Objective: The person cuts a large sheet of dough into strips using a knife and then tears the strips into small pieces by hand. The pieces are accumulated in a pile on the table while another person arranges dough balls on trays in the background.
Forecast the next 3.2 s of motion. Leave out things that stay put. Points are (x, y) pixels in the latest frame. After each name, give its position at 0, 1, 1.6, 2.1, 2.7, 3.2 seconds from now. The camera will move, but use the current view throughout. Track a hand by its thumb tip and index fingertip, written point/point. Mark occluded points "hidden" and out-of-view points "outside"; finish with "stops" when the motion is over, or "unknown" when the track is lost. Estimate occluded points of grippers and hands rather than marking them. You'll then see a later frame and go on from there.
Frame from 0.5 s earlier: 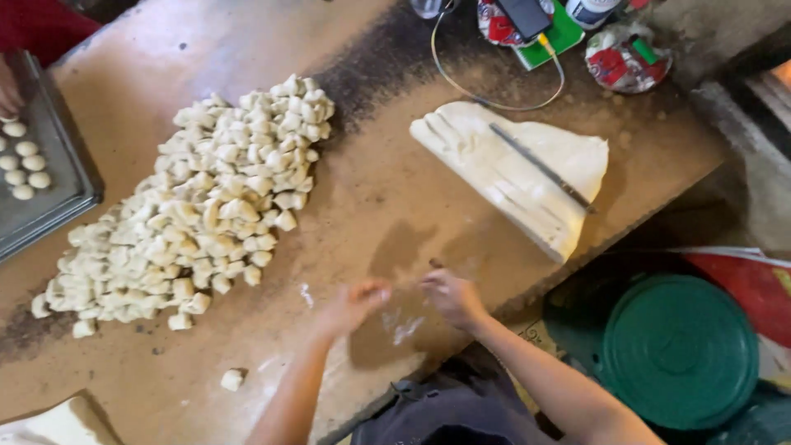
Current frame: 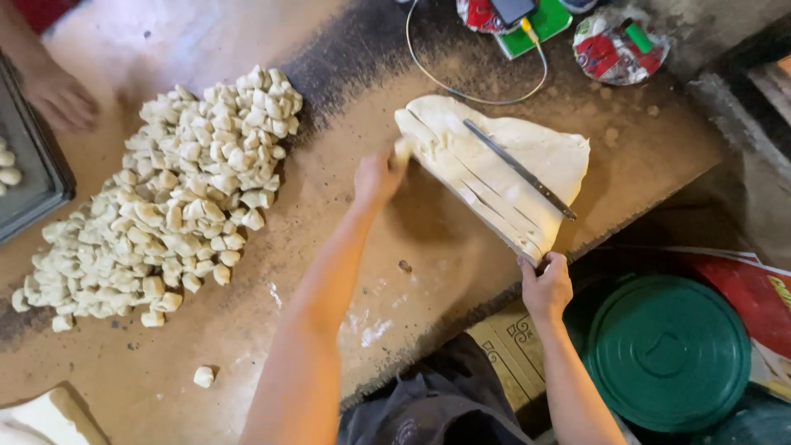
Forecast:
long dough strip: (463, 203) (232, 399) outside outside outside outside
left hand: (407, 170)/(396, 151) (218, 366)/(207, 353) (284, 413)/(275, 386) (254, 396)/(242, 380) (264, 376)/(250, 349) (252, 392)/(216, 368)
right hand: (522, 259)/(548, 256) (353, 367)/(350, 360) outside outside/(203, 426) (237, 401)/(223, 390) (253, 388)/(238, 372)

